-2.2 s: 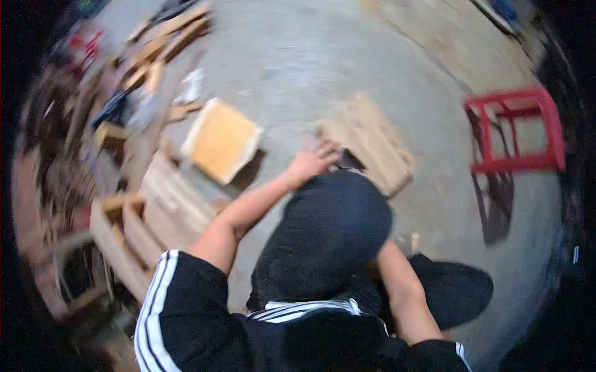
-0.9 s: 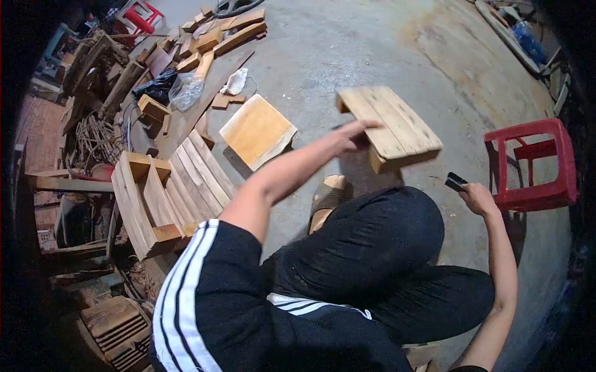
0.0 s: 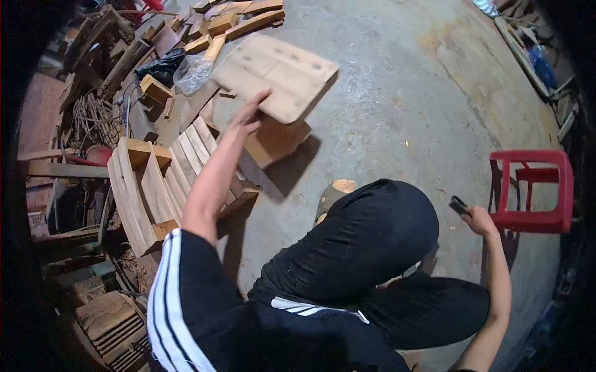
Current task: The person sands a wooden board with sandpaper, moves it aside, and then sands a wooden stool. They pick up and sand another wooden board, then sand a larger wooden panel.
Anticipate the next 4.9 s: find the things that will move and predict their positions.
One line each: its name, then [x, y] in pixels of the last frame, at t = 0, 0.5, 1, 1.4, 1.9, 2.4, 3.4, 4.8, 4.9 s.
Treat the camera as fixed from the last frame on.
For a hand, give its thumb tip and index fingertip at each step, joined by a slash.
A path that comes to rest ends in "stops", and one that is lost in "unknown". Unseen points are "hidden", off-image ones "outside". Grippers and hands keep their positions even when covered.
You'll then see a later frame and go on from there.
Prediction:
wide plank-top wooden stool: [275, 77] [261, 52] [208, 93] stops
folded black sandpaper: [459, 206] [460, 222] [452, 209] [446, 198] [439, 178] [442, 179] [464, 172] [393, 169] [380, 160]
left hand: [270, 89]/[273, 90] [273, 49]/[273, 52] [210, 91]/[219, 93] [247, 102]/[249, 98] [278, 196]/[280, 190] [244, 223]/[243, 213] [217, 210]/[222, 211] [144, 222]/[151, 217] [145, 216]/[151, 210]
right hand: [462, 216]/[465, 216] [464, 228]/[468, 228] [454, 213]/[458, 212] [449, 204]/[452, 202] [437, 191]/[439, 187] [439, 196]/[440, 193] [465, 197]/[470, 193] [391, 183]/[390, 179] [369, 174]/[364, 171]

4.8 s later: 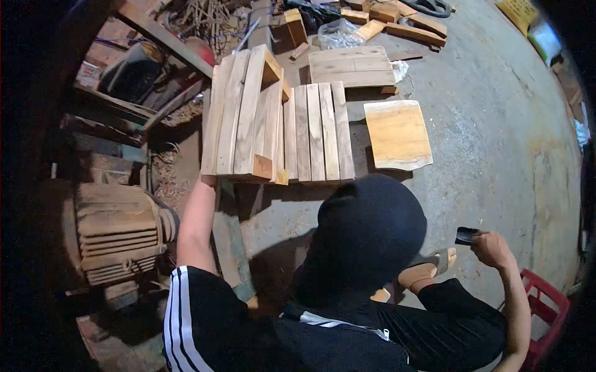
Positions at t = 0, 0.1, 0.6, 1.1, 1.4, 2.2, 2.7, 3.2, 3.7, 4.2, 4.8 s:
folded black sandpaper: [468, 236] [466, 223] [309, 138] hidden hidden [320, 129] stops
three-slat wooden stool: [239, 112] [240, 113] [241, 115] [322, 76] [491, 127] [490, 189] [489, 187] [484, 185] [485, 184] [481, 184] [491, 215]
four-plank closed-top wooden stool: [265, 126] [272, 128] [272, 128] [245, 100] [382, 73] [466, 161] [464, 160] [461, 157] stops
left hand: [223, 139]/[231, 138] [227, 134]/[236, 133] [221, 132]/[231, 127] [231, 107]/[237, 98] [364, 68]/[366, 65] [465, 157]/[461, 155] [462, 155]/[459, 153] [458, 153]/[455, 151] [456, 154]/[453, 151] [458, 155]/[457, 156] [286, 145]/[280, 135]
right hand: [472, 248]/[472, 244] [466, 233]/[462, 227] [286, 114]/[296, 105] [342, 77]/[331, 80] [501, 134]/[493, 136] [492, 192]/[488, 188] [492, 191]/[487, 189] [486, 192]/[482, 187] [488, 187]/[484, 184] [488, 189]/[483, 186] [499, 217]/[501, 214]

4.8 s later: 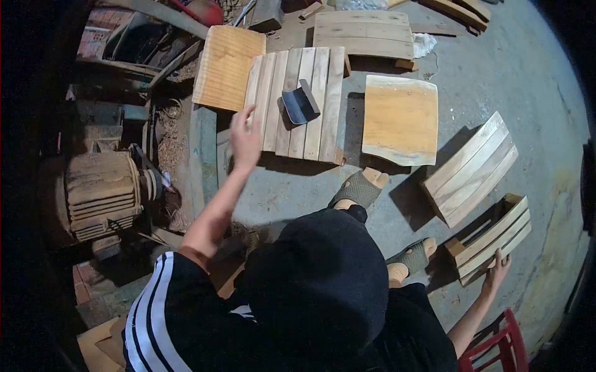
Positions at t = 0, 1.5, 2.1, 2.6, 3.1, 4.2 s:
folded black sandpaper: [301, 104] [407, 115] stops
three-slat wooden stool: [494, 242] [504, 229] [504, 229] [494, 242] [496, 281] [497, 264]
three-slat wooden stool: [267, 100] [265, 102] [218, 85] [514, 174] [505, 235] [501, 234]
left hand: [258, 118]/[254, 107] [247, 117]/[244, 111] [197, 113]/[207, 108] [510, 160]/[497, 163] [501, 232]/[496, 230] [496, 232]/[489, 230]
right hand: [500, 251]/[504, 246] [413, 106]/[418, 94] [486, 228]/[499, 214] [505, 251]/[493, 247] [504, 288]/[494, 284] [505, 274]/[494, 269]

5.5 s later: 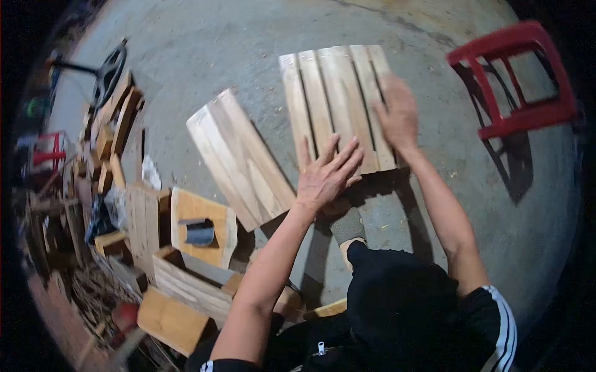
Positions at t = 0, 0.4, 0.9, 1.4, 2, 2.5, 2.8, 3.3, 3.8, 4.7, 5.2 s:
three-slat wooden stool: [368, 107] [390, 107] [377, 102] stops
three-slat wooden stool: [317, 112] [317, 112] [312, 118] [281, 134] [280, 134] [282, 121] [254, 120] [106, 218] [116, 237] [136, 230] [127, 226]
left hand: [357, 179]/[361, 150] [359, 179]/[358, 150] [226, 164]/[223, 163] [222, 163]/[223, 160] [224, 163]/[221, 162] [295, 141]/[274, 120] [264, 132]/[262, 112] [118, 236]/[110, 222] [118, 250]/[116, 240] [136, 251]/[133, 244] [121, 235]/[122, 242]
right hand: [376, 102]/[383, 82] [403, 101]/[405, 101] [325, 105]/[324, 110] [289, 114]/[290, 119] [292, 122]/[294, 123] [336, 115]/[332, 115] [332, 111]/[321, 108] [399, 113]/[409, 95] [398, 113]/[409, 96] [396, 110]/[410, 94] [404, 105]/[405, 110]

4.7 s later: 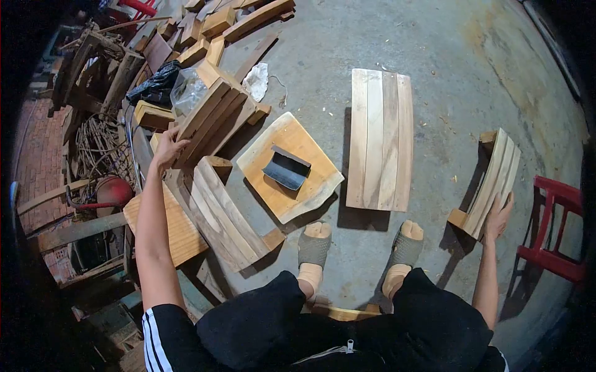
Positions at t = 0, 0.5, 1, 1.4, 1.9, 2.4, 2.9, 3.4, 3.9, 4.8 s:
three-slat wooden stool: [494, 184] [494, 184] [494, 184] [494, 184] [494, 184] [494, 184] [494, 184] [492, 187] [456, 157] [376, 113]
four-plank closed-top wooden stool: [381, 139] [381, 139] [381, 139] [381, 139] [381, 139] [381, 139] [381, 139] [381, 139] [381, 139] [368, 141]
three-slat wooden stool: [207, 121] [202, 111] [200, 113] [194, 111] [187, 116] stops
left hand: [189, 141]/[191, 132] [187, 114]/[180, 121] [177, 93]/[177, 111] [201, 112]/[180, 93] [181, 136]/[181, 100] [187, 134]/[185, 101] [193, 134]/[186, 103] [279, 139]/[299, 111] [357, 135]/[354, 118] [355, 117]/[370, 118]
right hand: [500, 195]/[512, 191] [502, 194]/[496, 197] [502, 194]/[497, 199] [501, 194]/[497, 197] [504, 194]/[498, 200] [503, 192]/[498, 197] [503, 194]/[497, 193] [497, 197]/[487, 193] [471, 163]/[455, 165] [405, 153]/[422, 117]

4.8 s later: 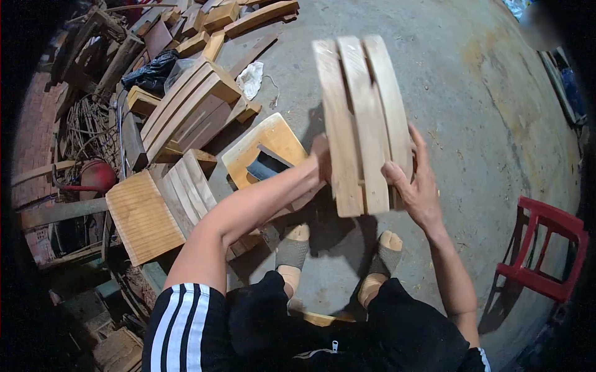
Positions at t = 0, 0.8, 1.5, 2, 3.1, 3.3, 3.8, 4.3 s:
folded black sandpaper: [268, 165] [268, 165] [268, 165] [268, 165] [268, 163] [283, 167] [287, 169] [286, 174]
three-slat wooden stool: [365, 121] [276, 70] [268, 72] stops
four-plank closed-top wooden stool: [354, 149] [288, 101] [265, 105] [246, 108] stops
four-slat wooden stool: [191, 195] [191, 195] [191, 195] [191, 195] [208, 216] [200, 220] [180, 225] [180, 225]
yellow slab stool with pale edges: [266, 158] [266, 158] [266, 158] [266, 158] [266, 158] [266, 158] [266, 158] [270, 171]
left hand: [344, 124]/[359, 126] [256, 68]/[278, 59] [250, 139]/[249, 122] [234, 228]/[221, 209] [210, 229]/[218, 223] [201, 235]/[209, 229] [170, 242]/[156, 240] [254, 188]/[259, 185]
right hand: [390, 162]/[410, 128] [325, 82]/[323, 62] [363, 162]/[366, 130] [370, 251]/[350, 236] [268, 182]/[256, 170] [289, 188]/[274, 175] [292, 190]/[279, 178] [284, 186]/[285, 180]

